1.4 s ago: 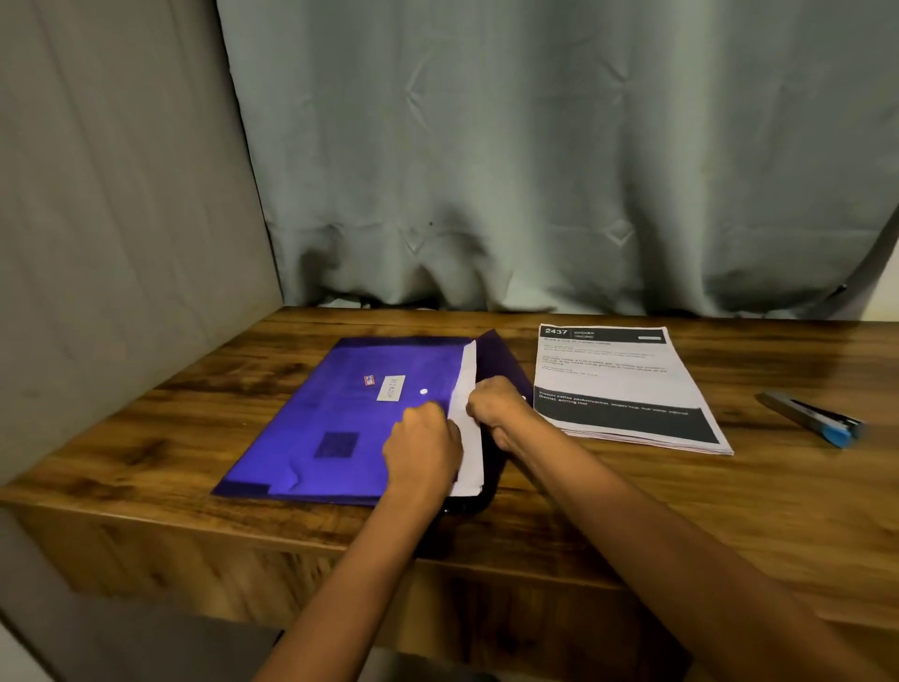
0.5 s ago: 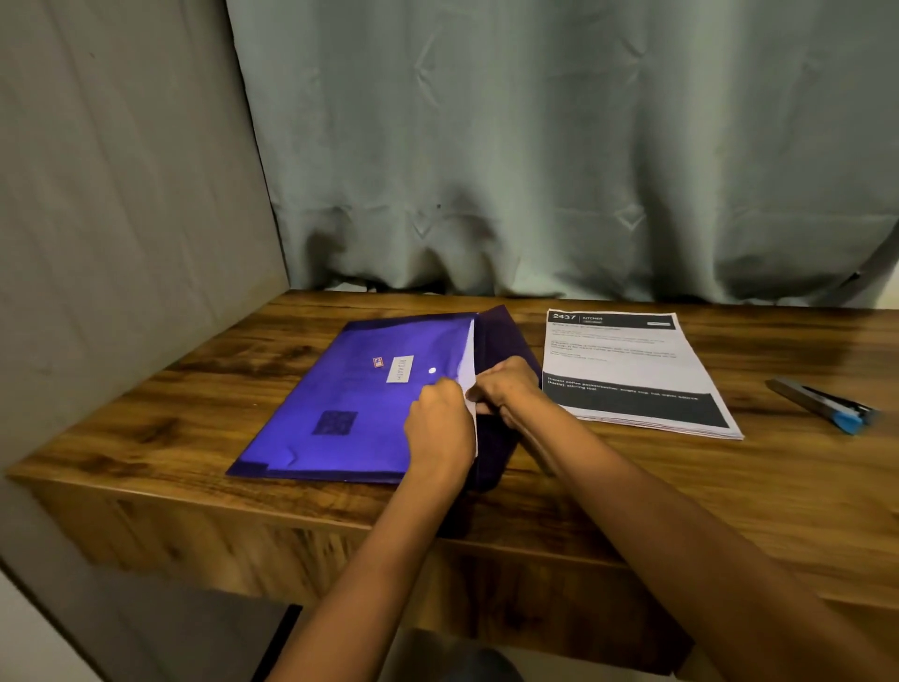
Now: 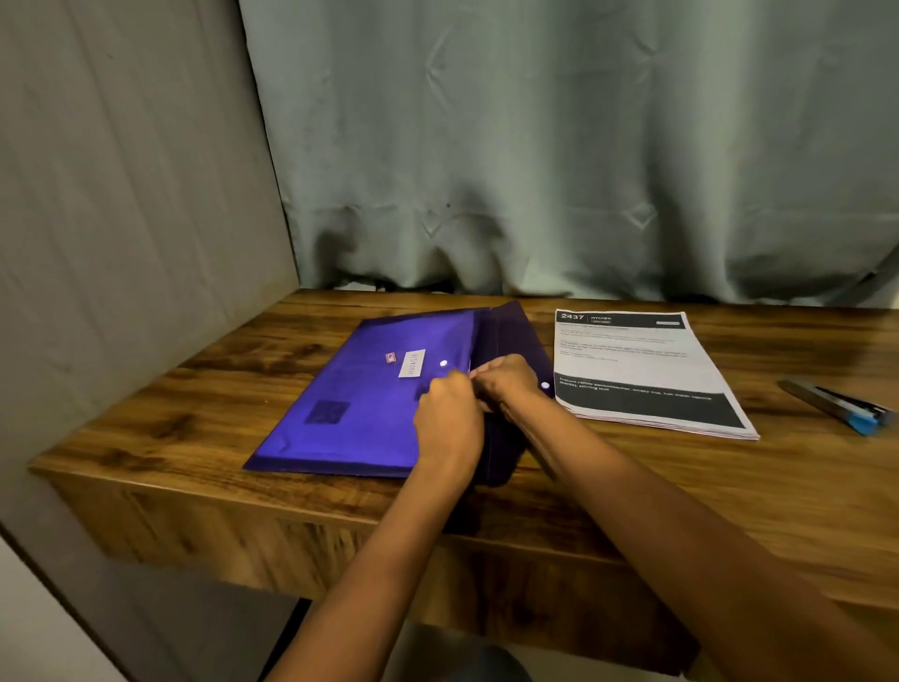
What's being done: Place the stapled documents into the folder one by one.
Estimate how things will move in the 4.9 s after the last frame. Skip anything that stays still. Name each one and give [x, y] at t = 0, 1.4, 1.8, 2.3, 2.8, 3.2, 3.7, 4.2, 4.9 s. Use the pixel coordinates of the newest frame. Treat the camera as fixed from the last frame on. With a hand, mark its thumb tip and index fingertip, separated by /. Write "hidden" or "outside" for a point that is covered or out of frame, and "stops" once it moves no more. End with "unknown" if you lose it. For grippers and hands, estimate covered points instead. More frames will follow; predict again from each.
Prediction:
stapled document with QR code: [386, 388] [489, 376] [490, 375] [512, 378] [526, 383] [529, 386] [527, 388] [525, 385] [506, 368]
left hand: [456, 383]/[451, 382] [440, 385]/[440, 393] [439, 382]/[441, 390] [435, 384]/[443, 395] [433, 382]/[443, 392] [433, 383]/[443, 393] [436, 385]/[446, 402] [435, 383]/[441, 402] [428, 380]/[437, 402]
right hand: [469, 390]/[466, 384] [484, 445]/[471, 405] [529, 414]/[495, 408] [565, 447]/[512, 413] [506, 465]/[463, 451] [519, 470]/[469, 463] [524, 466]/[476, 469] [575, 365]/[602, 370] [583, 373]/[591, 372]

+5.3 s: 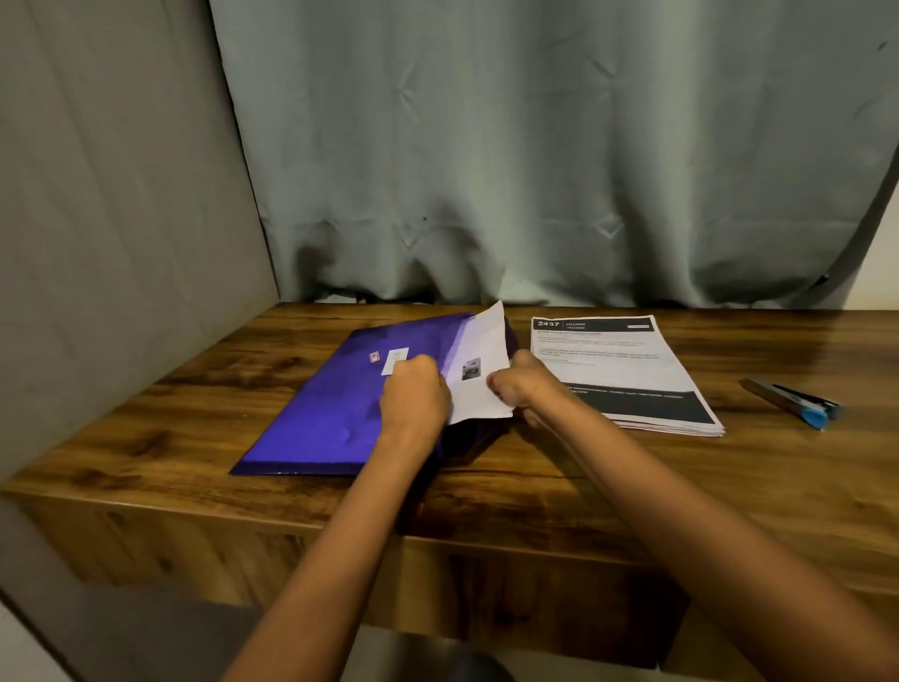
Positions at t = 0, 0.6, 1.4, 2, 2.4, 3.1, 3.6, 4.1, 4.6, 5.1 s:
purple plastic envelope folder: [371, 394] [384, 395] [393, 406] [385, 403] [393, 406] [393, 405] [392, 406] [385, 406] [382, 397] [383, 397]
stapled document with QR code: [433, 373] [376, 388] [385, 394] stops
stapled document headed 2437: [612, 370] [612, 370] [613, 369] [606, 368] [606, 369] [623, 333] [598, 306] [570, 335] [569, 346] [546, 349]
left hand: [420, 371]/[421, 377] [431, 375]/[428, 378] [449, 402]/[441, 403] [463, 378]/[459, 367] [528, 403]/[529, 387] [535, 415]/[528, 394] [540, 416]/[519, 401] [461, 403]/[438, 403] [428, 371]/[420, 387] [430, 370]/[424, 391]
right hand: [497, 381]/[495, 372] [456, 410]/[448, 395] [552, 363]/[546, 351] [642, 387]/[676, 383] [640, 389]/[677, 380] [687, 344]/[696, 332] [667, 334]/[670, 315] [640, 355]/[648, 338] [625, 380]/[629, 368] [600, 377]/[607, 370]

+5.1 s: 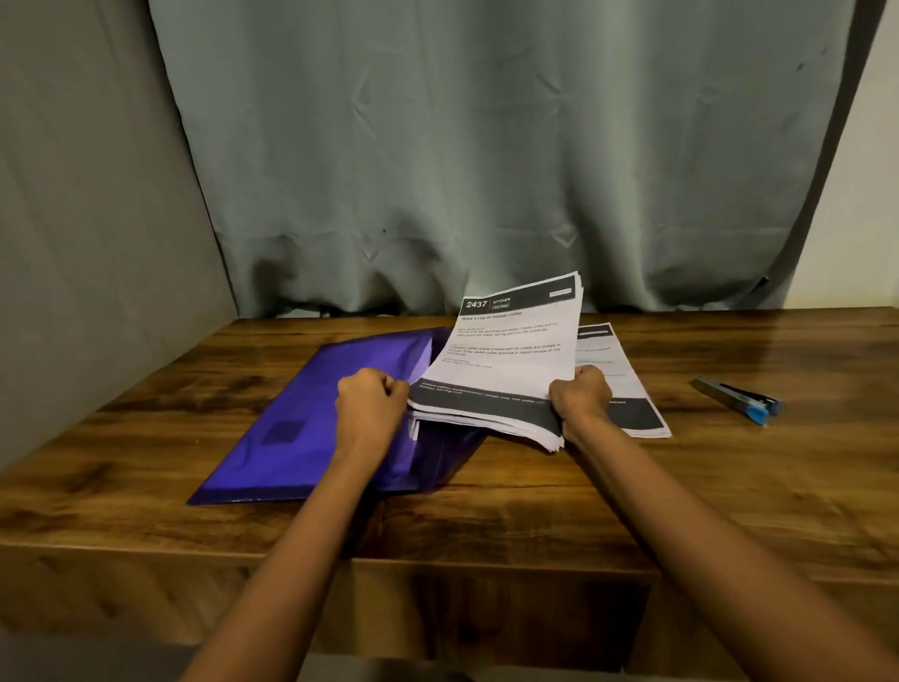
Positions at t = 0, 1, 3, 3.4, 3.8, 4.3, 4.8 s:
purple plastic envelope folder: [340, 415] [331, 417] [361, 411] [362, 413] [365, 419] [369, 425] [361, 426]
stapled document headed 2437: [506, 359] [444, 404] hidden [347, 411] [346, 413] [354, 418] [353, 424]
stapled document headed 3638: [611, 380] [611, 380] [611, 380] [611, 380] [611, 380] [611, 380] [559, 379]
left hand: [389, 385]/[383, 407] [401, 381]/[394, 397] [406, 370]/[402, 382] [405, 364]/[403, 375] [419, 382]/[410, 389] [425, 397]/[422, 400] [434, 407]/[428, 393]
right hand: [558, 384]/[566, 377] [502, 415]/[508, 390] unknown

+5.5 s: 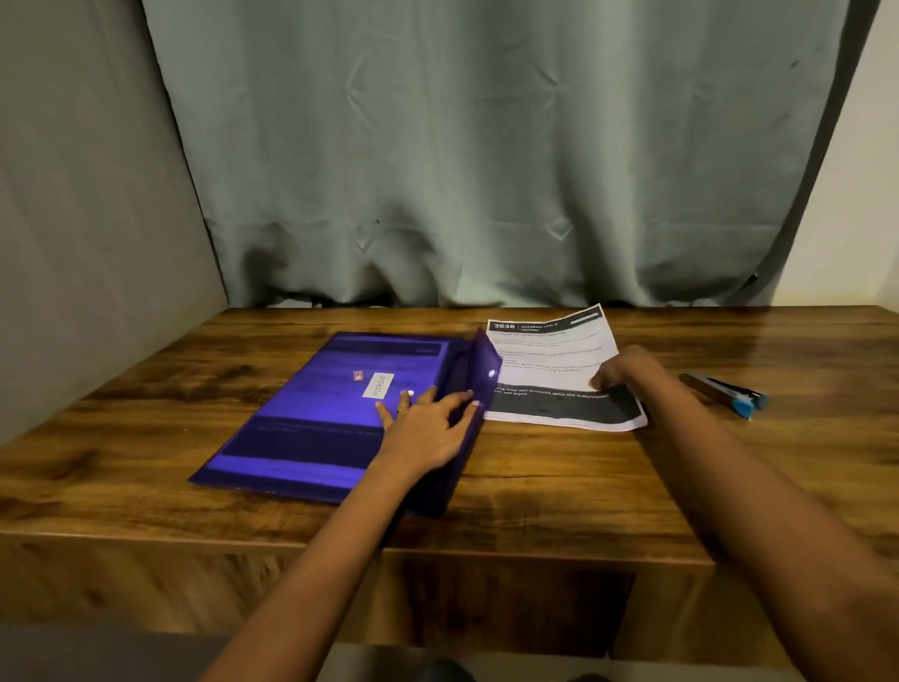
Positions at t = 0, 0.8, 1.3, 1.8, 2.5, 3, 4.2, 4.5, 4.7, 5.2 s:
stapled document headed 3638: [559, 368] [601, 268] [551, 331] [552, 350] [533, 358] [495, 381] [379, 400] [352, 403] [342, 402] [364, 409]
left hand: [476, 403]/[469, 389] [505, 419]/[472, 391] [444, 407]/[419, 391] [418, 377]/[410, 387] [402, 376]/[403, 400] [412, 372]/[411, 394] [424, 371]/[416, 386] [420, 369]/[414, 386] [420, 364]/[411, 381] [439, 400]/[429, 397]
right hand: [593, 388]/[610, 381] [656, 302]/[663, 289] [609, 352]/[616, 335] [594, 381]/[599, 363] [572, 389]/[578, 368] [533, 405]/[528, 385] [451, 390]/[448, 381] [445, 398]/[445, 386] [439, 400]/[435, 390] [495, 388]/[519, 371]

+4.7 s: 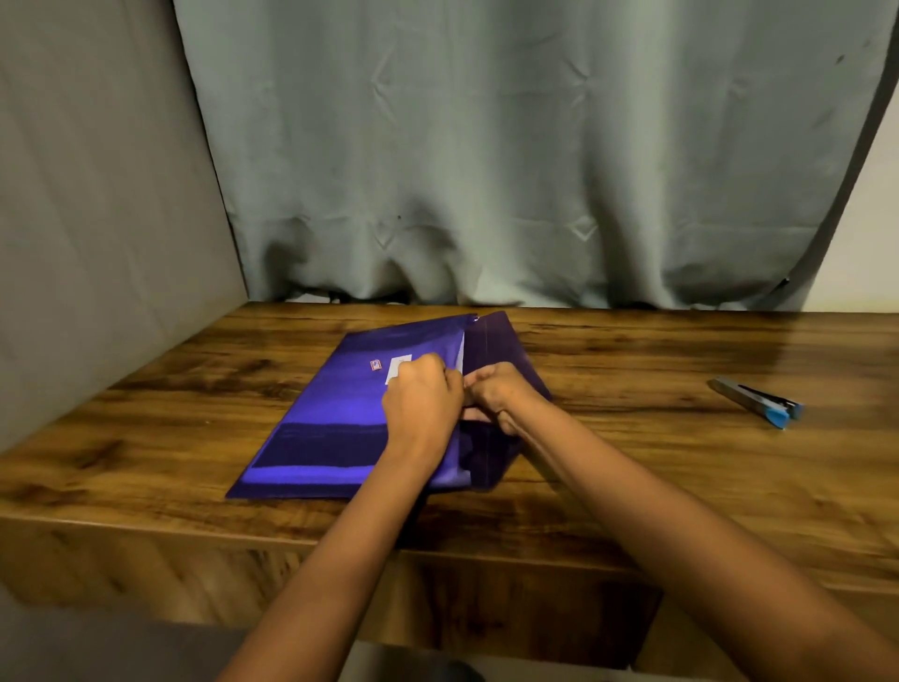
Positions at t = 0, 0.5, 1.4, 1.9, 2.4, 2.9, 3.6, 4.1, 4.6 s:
purple plastic envelope folder: [386, 405] [394, 415] [412, 418] [412, 419] [412, 418] [462, 406] [514, 390] stops
stapled document headed 3638: [374, 401] [396, 409] stops
blue and silver stapler: [759, 402] [759, 402] [759, 402] [759, 402] [759, 402] [759, 402] [752, 395] [669, 380] [660, 375]
left hand: [443, 363]/[434, 380] [462, 399]/[450, 396] [455, 422]/[444, 387] [455, 421]/[447, 389] [442, 419]/[432, 385] [484, 426]/[457, 386] [539, 406]/[509, 371] stops
right hand: [461, 400]/[458, 389] [517, 389]/[543, 372] [460, 412]/[469, 387] [460, 400]/[464, 388] [473, 396]/[469, 388] [524, 413]/[524, 386] [720, 403]/[735, 388] [638, 383]/[665, 377] [634, 371]/[663, 350]

